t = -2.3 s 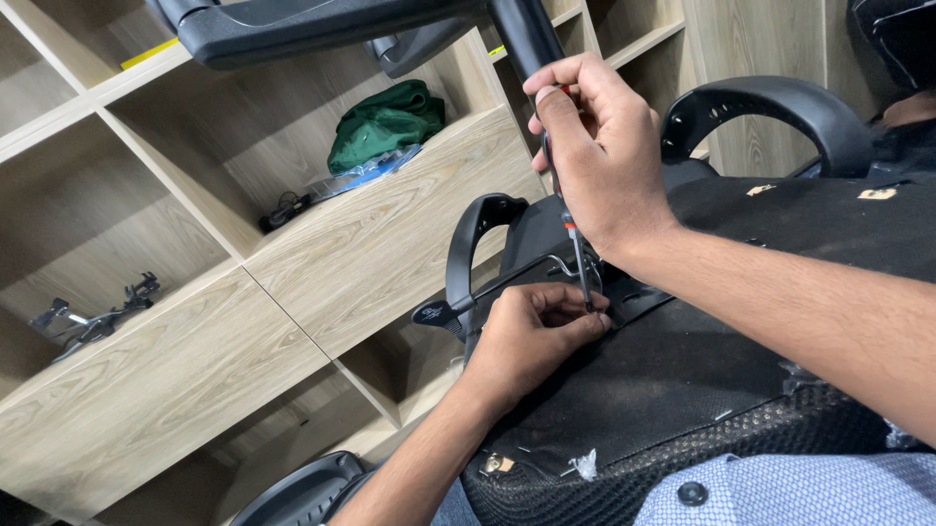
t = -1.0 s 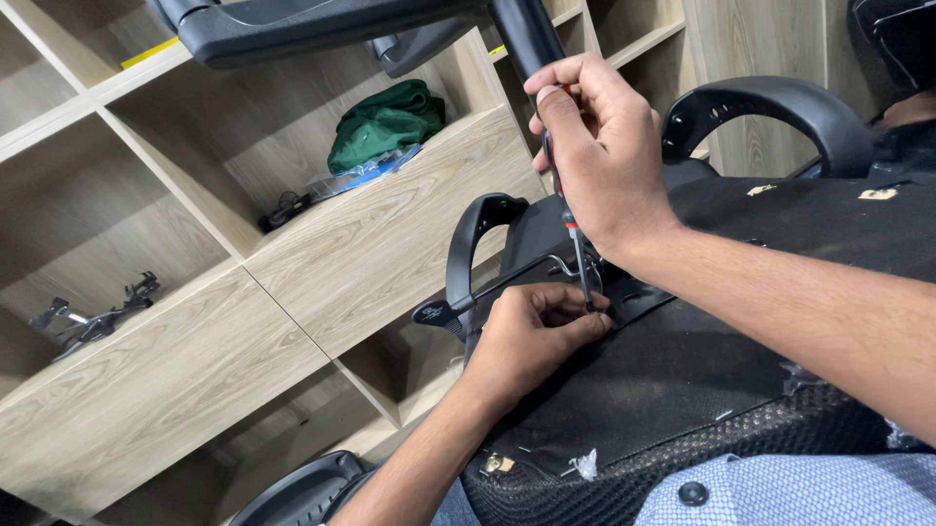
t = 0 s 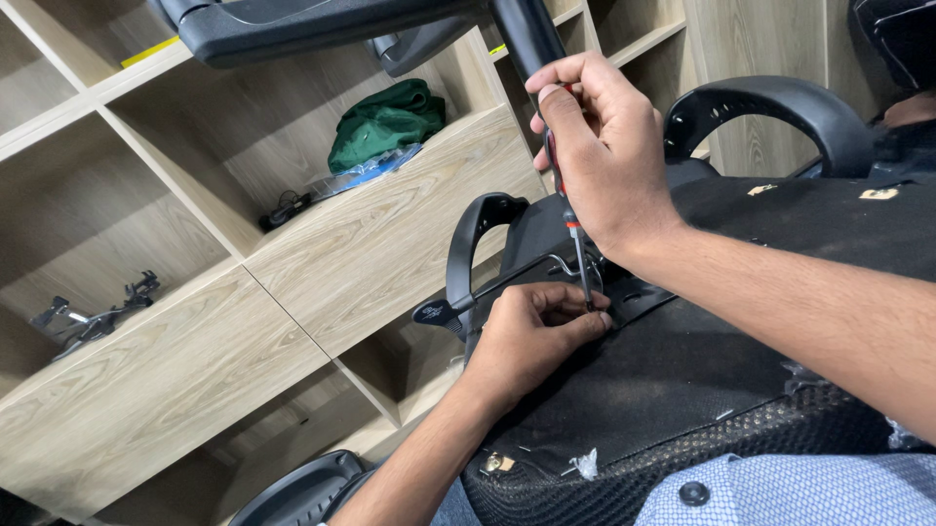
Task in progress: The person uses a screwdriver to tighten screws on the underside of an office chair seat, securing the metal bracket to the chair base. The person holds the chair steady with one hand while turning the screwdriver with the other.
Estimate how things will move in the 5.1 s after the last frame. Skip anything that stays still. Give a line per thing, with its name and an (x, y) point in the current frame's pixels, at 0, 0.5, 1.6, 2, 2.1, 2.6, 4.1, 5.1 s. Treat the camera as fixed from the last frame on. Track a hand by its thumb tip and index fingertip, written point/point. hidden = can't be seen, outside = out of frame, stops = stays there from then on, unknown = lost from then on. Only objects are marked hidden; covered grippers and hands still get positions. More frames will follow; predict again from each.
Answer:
right hand: (547, 89)/(530, 96) (546, 90)/(529, 96) (547, 88)/(530, 95) (548, 89)/(530, 96) (548, 89)/(531, 96) (551, 89)/(533, 97) (523, 105)/(526, 96) (532, 105)/(536, 92)

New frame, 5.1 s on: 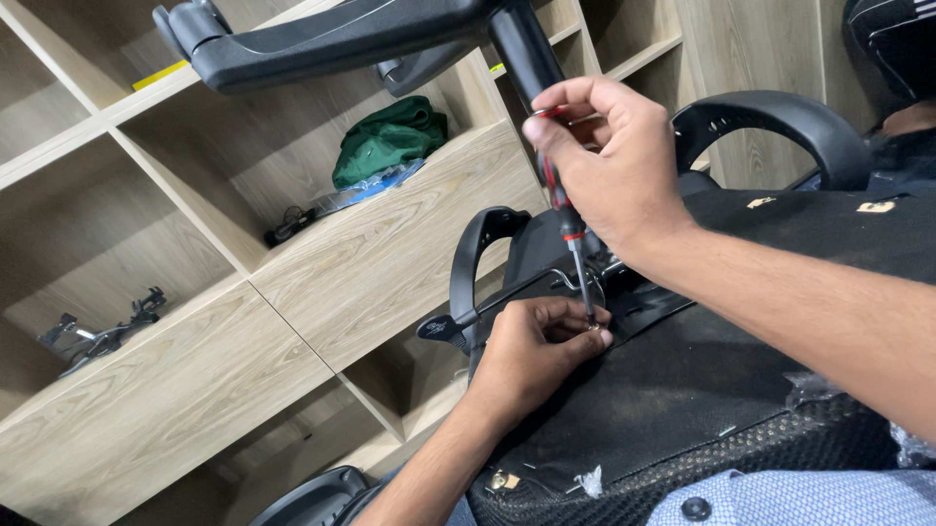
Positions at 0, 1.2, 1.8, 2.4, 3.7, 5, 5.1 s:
right hand: (531, 125)/(535, 112) (518, 129)/(534, 111) (545, 113)/(533, 111) (551, 105)/(536, 107) (547, 112)/(530, 112) (563, 101)/(539, 105) (556, 103)/(536, 107)

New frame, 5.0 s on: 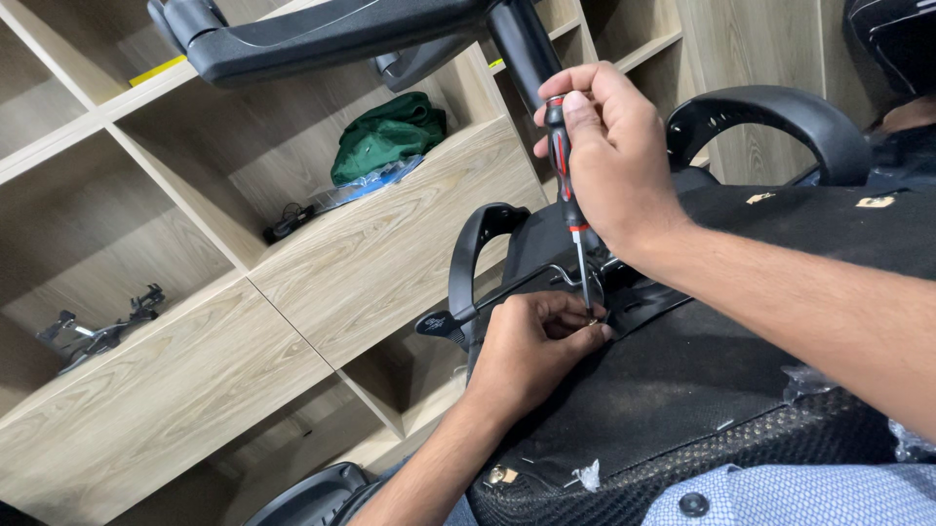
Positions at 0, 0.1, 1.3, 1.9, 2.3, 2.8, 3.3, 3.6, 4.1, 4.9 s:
right hand: (564, 93)/(540, 98) (557, 96)/(537, 100) (536, 104)/(536, 101) stops

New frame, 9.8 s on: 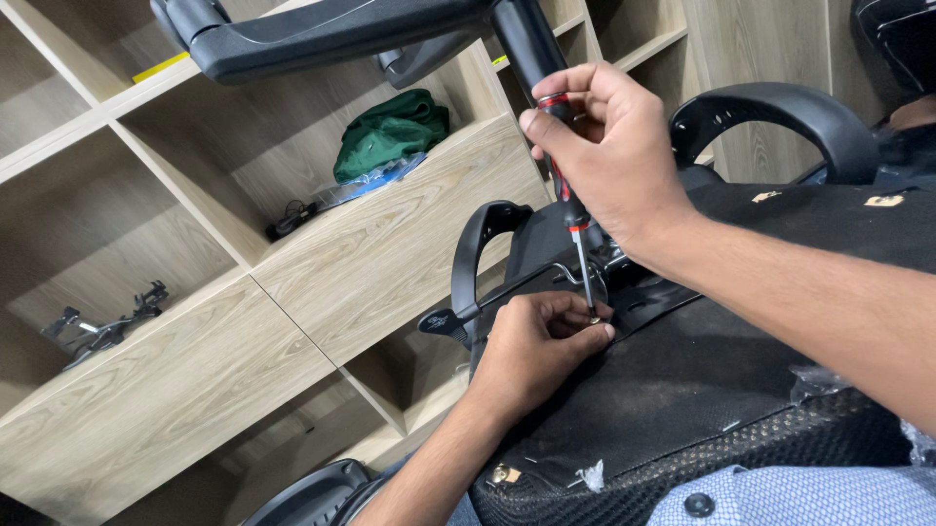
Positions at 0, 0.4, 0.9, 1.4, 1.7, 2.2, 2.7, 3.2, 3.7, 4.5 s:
right hand: (531, 117)/(535, 99) (540, 106)/(529, 97) (550, 97)/(532, 96) (545, 101)/(530, 94) (510, 124)/(529, 98) (550, 102)/(543, 90) (547, 100)/(538, 95) (528, 120)/(539, 98) stops

